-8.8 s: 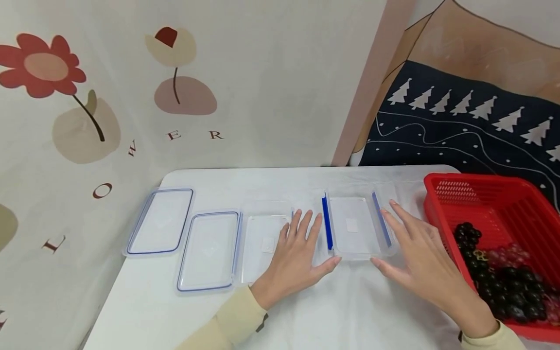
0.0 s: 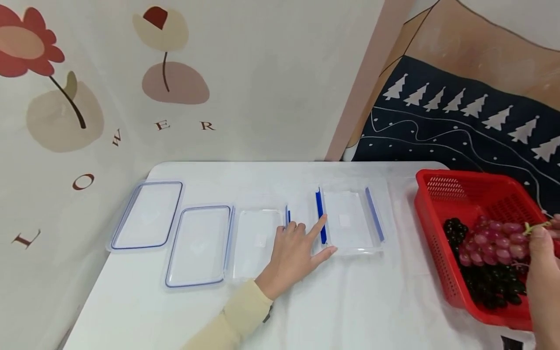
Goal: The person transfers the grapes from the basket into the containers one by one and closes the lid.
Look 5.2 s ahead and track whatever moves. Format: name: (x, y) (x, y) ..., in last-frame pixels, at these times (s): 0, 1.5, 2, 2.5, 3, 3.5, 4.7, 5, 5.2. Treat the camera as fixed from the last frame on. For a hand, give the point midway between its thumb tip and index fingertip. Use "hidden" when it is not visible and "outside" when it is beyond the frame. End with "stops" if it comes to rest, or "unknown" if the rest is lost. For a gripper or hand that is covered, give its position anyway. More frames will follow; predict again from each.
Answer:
pink-red grape bunch: (495, 243) (352, 225) (349, 232) (353, 237) stops
right hand: (546, 221) (369, 205) (356, 217) (359, 222) (364, 225) (360, 233) (360, 231) (370, 227) (381, 224)

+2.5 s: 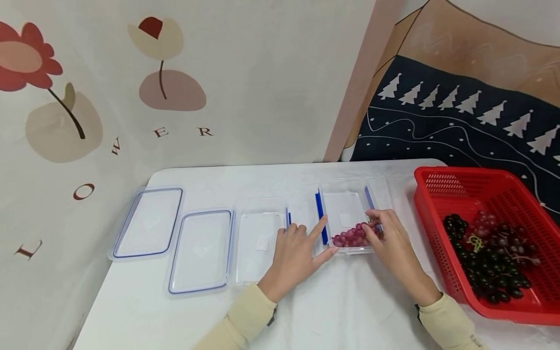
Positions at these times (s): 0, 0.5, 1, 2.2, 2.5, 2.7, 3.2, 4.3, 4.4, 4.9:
right hand: (359, 222) (365, 224) (361, 232) (360, 230) (371, 226) (381, 223) (404, 219) (476, 215) (479, 216) (491, 219)

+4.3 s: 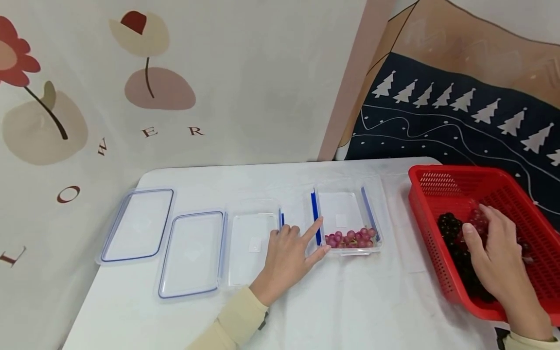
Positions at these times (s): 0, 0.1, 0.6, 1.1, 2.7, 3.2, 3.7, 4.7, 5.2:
dark purple grape bunch: (509, 243) (509, 243) (509, 243) (509, 243) hidden hidden (501, 242) (513, 230) (517, 223)
right hand: (471, 215) (473, 216) (486, 219) (500, 224) unknown

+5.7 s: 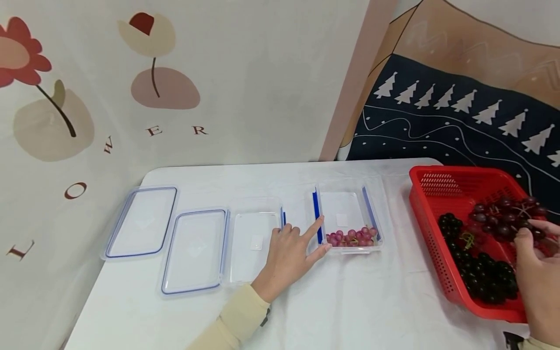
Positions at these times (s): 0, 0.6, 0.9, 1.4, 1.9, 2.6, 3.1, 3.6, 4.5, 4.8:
dark purple grape bunch: (507, 218) (477, 205) (459, 205) (439, 205) (413, 203) (378, 201) (363, 205) (351, 210) (346, 215) (345, 216)
right hand: (524, 225) (496, 216) (476, 214) (453, 214) (425, 213) (387, 209) (369, 211) (354, 215) (348, 218) (352, 219)

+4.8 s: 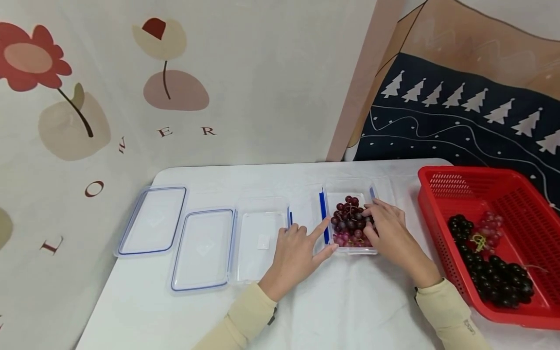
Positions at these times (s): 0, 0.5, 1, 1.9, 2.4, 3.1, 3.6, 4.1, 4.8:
right hand: (359, 220) (347, 210) (348, 216) (349, 212) (359, 212) (370, 216) (391, 218) (414, 221) (447, 218)

